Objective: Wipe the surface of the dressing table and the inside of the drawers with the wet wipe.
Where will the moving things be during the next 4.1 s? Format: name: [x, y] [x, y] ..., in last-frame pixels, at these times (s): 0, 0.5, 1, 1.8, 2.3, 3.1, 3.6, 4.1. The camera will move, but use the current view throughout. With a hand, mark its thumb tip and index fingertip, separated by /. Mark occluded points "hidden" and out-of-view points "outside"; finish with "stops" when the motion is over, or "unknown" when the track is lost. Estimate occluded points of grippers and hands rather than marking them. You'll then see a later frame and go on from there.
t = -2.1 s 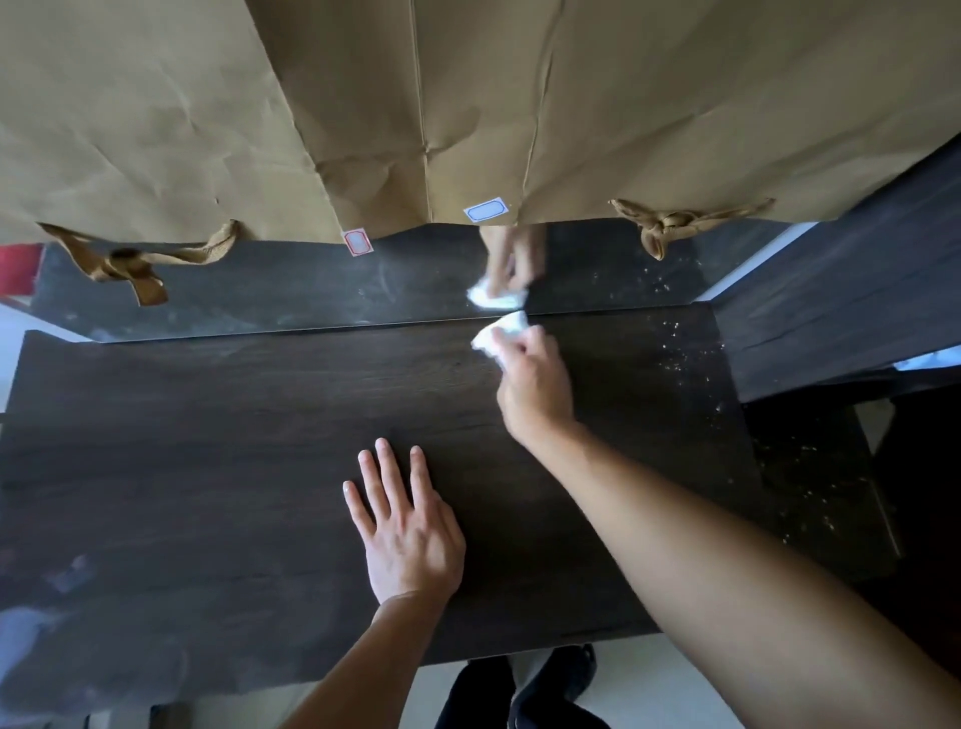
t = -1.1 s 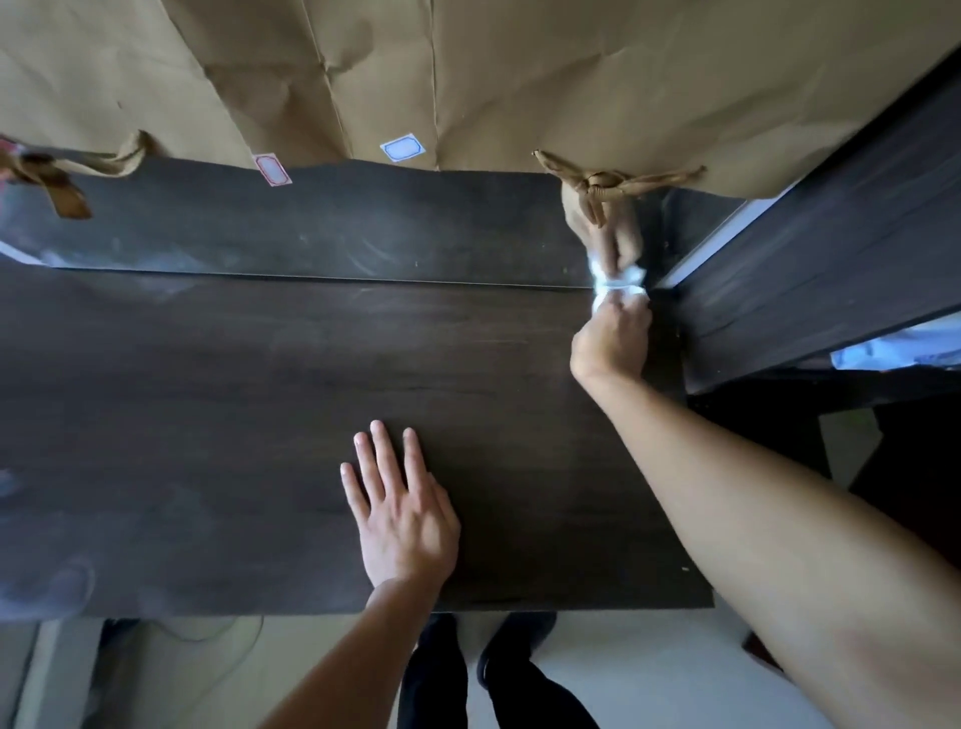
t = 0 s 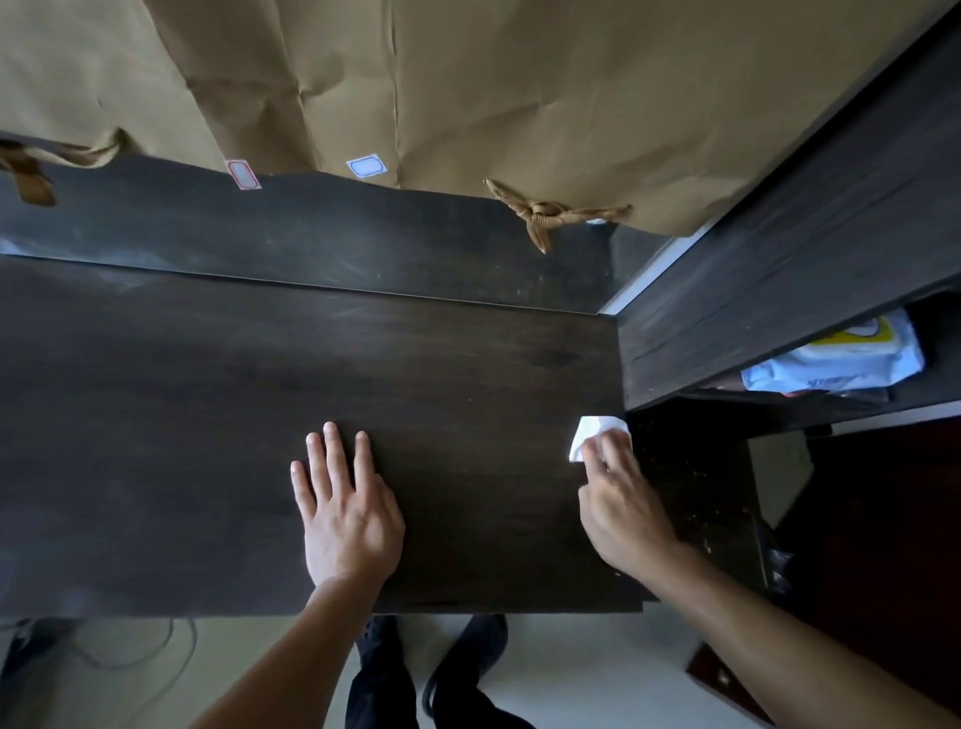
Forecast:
white wet wipe: [598, 436] [546, 490] [485, 482] [491, 474] [596, 582] [588, 451] [584, 470] [693, 516]
left hand: [376, 481]/[353, 442] [376, 480]/[352, 440] [372, 480]/[353, 441] [373, 480]/[352, 441] [378, 494]/[359, 454] [378, 519]/[366, 478] [377, 522]/[365, 480] [381, 528]/[374, 484]
right hand: [602, 507]/[595, 491] [552, 543]/[531, 506] [506, 534]/[470, 502] [508, 501]/[497, 503] [606, 601]/[595, 606] [596, 479]/[586, 456] [593, 503]/[579, 476] [704, 533]/[698, 518]

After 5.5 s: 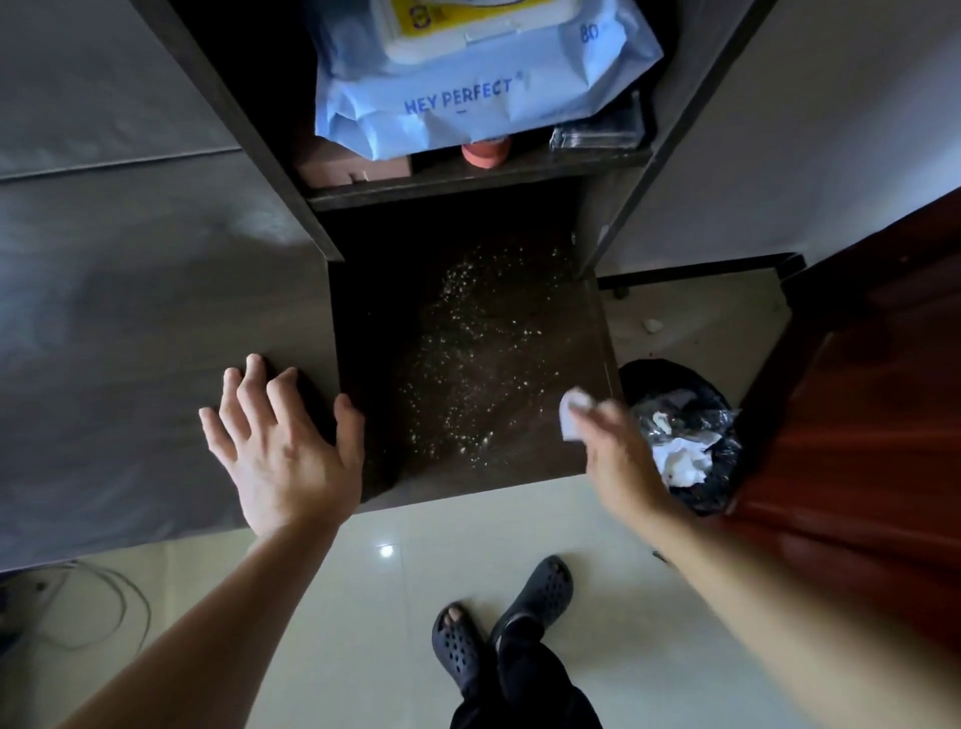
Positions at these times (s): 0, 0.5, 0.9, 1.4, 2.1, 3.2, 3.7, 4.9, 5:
white wet wipe: [577, 413] [560, 397] [528, 437] [540, 436] [549, 290] [527, 236] [512, 310] [505, 323] [490, 255]
right hand: [605, 448]/[573, 415] [574, 419]/[553, 407] [557, 465]/[523, 438] [578, 468]/[533, 429] [559, 328]/[552, 283] [517, 262]/[519, 242] [528, 317]/[516, 317] [530, 350]/[491, 314] [508, 285]/[477, 251]

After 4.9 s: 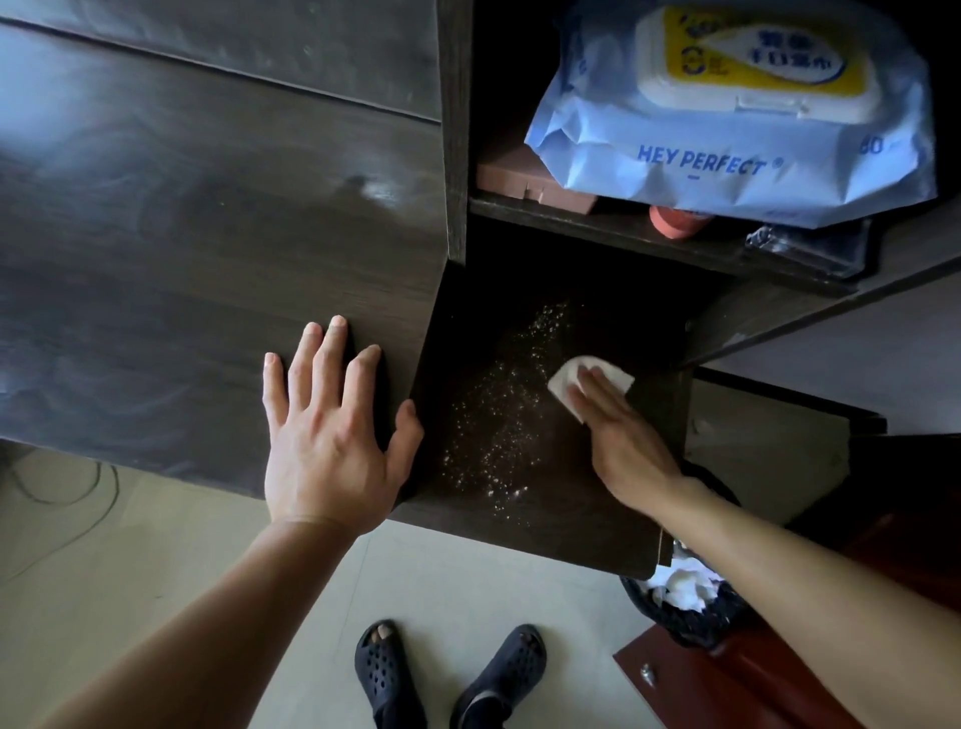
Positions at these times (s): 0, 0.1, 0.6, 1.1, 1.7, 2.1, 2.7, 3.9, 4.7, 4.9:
white wet wipe: [587, 383] [597, 308] [582, 301] [567, 276] [520, 260] [532, 273] [446, 395] [626, 384] [586, 509] [574, 492]
left hand: [406, 402]/[363, 356] [406, 402]/[363, 356] [405, 401]/[364, 358] [405, 400]/[365, 359] [402, 400]/[365, 357] [393, 394]/[368, 354] [372, 400]/[364, 355] stops
right hand: [601, 421]/[577, 369] [602, 345]/[585, 299] [578, 334]/[567, 299] [570, 311]/[550, 268] [511, 302]/[500, 277] [530, 286]/[528, 278] [456, 397]/[442, 391] [607, 405]/[604, 399] [583, 524]/[572, 534] [548, 505]/[556, 503]

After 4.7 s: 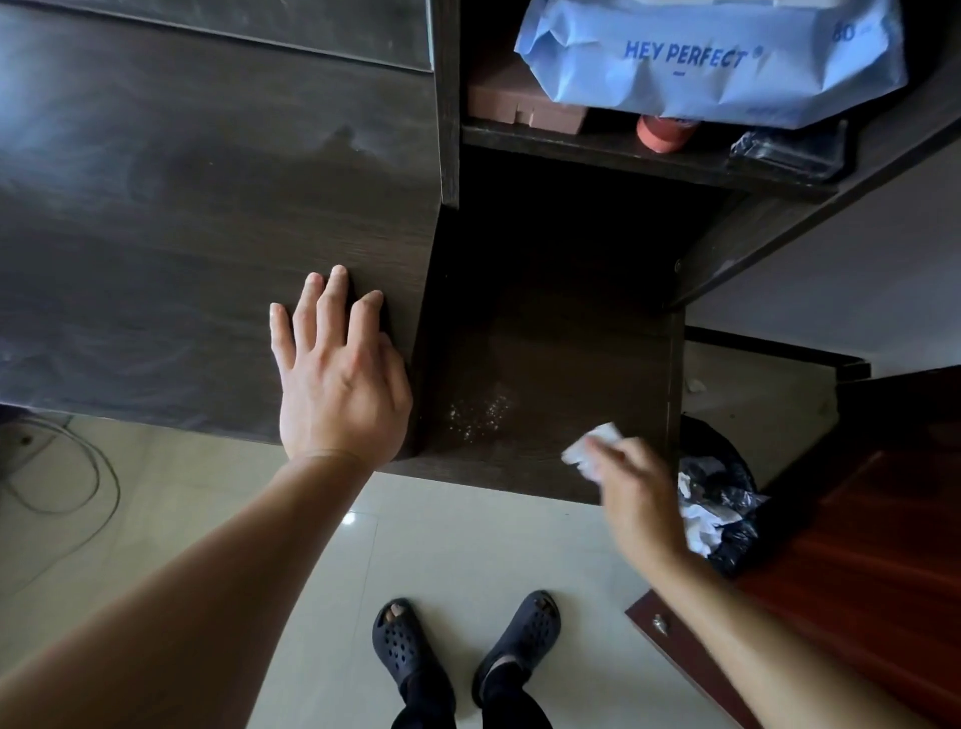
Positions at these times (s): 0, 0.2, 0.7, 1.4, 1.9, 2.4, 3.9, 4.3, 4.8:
white wet wipe: [592, 449] [580, 435] [575, 372] [461, 463] [445, 459] [439, 456] [544, 492] [624, 496] [670, 337]
left hand: [379, 337]/[368, 300] [376, 336]/[366, 300] [252, 336]/[241, 287] [251, 332]/[242, 284] [253, 333]/[243, 285] [253, 333]/[244, 285] [255, 337]/[244, 286] [258, 341]/[245, 285] [416, 331]/[385, 283]
right hand: [591, 464]/[581, 475] [556, 449]/[562, 447] [563, 403]/[552, 382] [479, 482]/[460, 465] [476, 475]/[447, 451] [462, 481]/[440, 456] [547, 519]/[548, 472] [637, 524]/[618, 504] [676, 372]/[669, 341]

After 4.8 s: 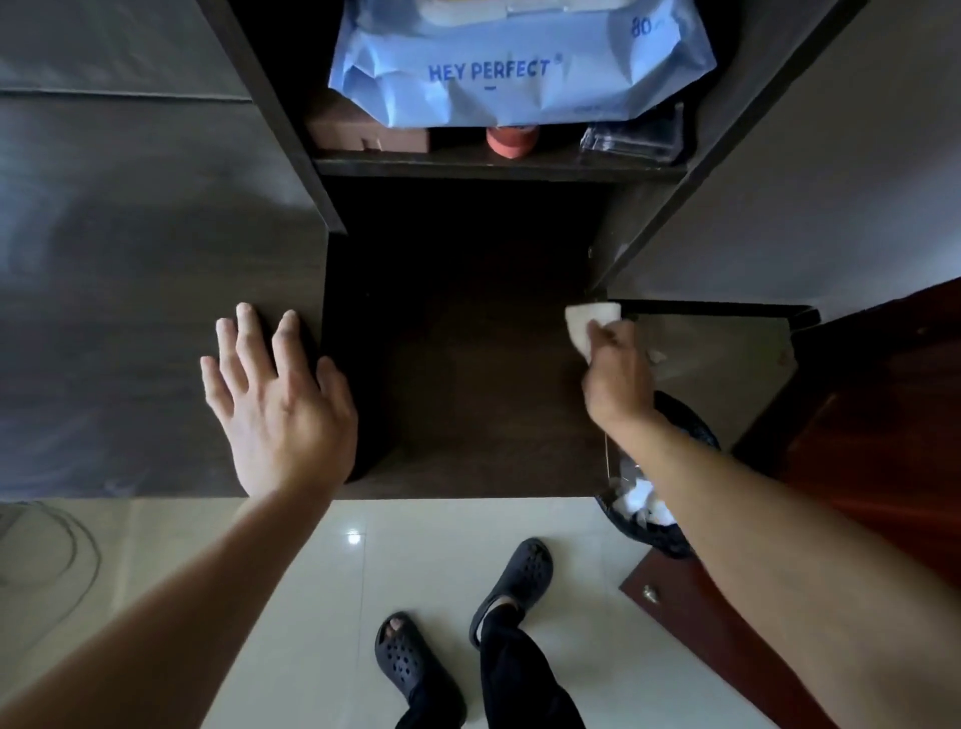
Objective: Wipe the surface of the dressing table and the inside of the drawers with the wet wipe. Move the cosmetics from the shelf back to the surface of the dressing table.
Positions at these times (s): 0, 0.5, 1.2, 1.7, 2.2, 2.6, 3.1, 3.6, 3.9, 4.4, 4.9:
white wet wipe: [590, 325] [595, 340] [637, 536] [713, 555] [644, 493] [644, 492] [684, 527] hidden hidden hidden hidden
left hand: [317, 364]/[281, 321] [316, 364]/[282, 322] [382, 423]/[377, 369] [626, 433]/[613, 407] [614, 417]/[614, 394] [616, 417]/[611, 400] [590, 518]/[591, 502] [385, 620]/[415, 609] [363, 409]/[397, 394] unknown
right hand: [602, 357]/[593, 328] [621, 346]/[596, 351] [659, 537]/[637, 538] [720, 547]/[718, 540] [650, 507]/[645, 509] [652, 504]/[651, 502] [667, 560]/[673, 575] [657, 565]/[651, 597] [689, 316]/[699, 335] unknown

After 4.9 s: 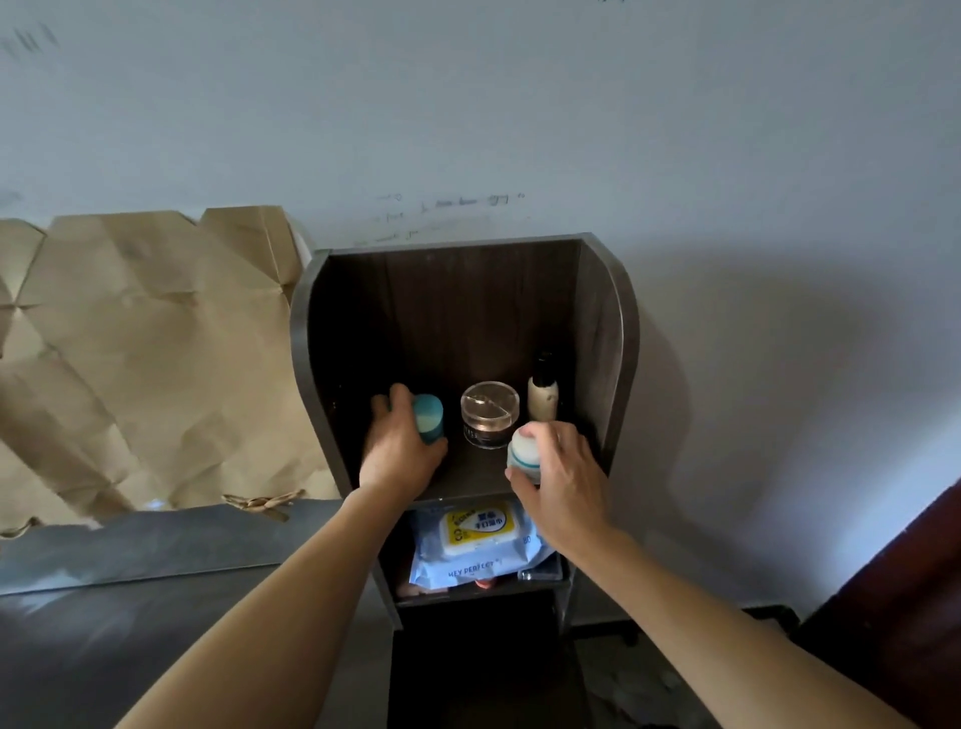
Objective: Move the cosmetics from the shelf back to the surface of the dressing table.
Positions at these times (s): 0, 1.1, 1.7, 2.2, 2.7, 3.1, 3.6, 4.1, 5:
teal cosmetic jar: [425, 416] outside outside outside outside outside outside hidden hidden
white cream jar with blue band: [527, 454] outside outside outside outside outside outside hidden hidden
left hand: [444, 438]/[411, 401] outside outside outside outside outside [25, 689]/[33, 680] [289, 612]/[298, 599] [496, 440]/[490, 399]
right hand: [509, 471]/[524, 434] outside outside outside outside outside [125, 726]/[152, 704] [402, 665]/[428, 641] [524, 429]/[569, 380]

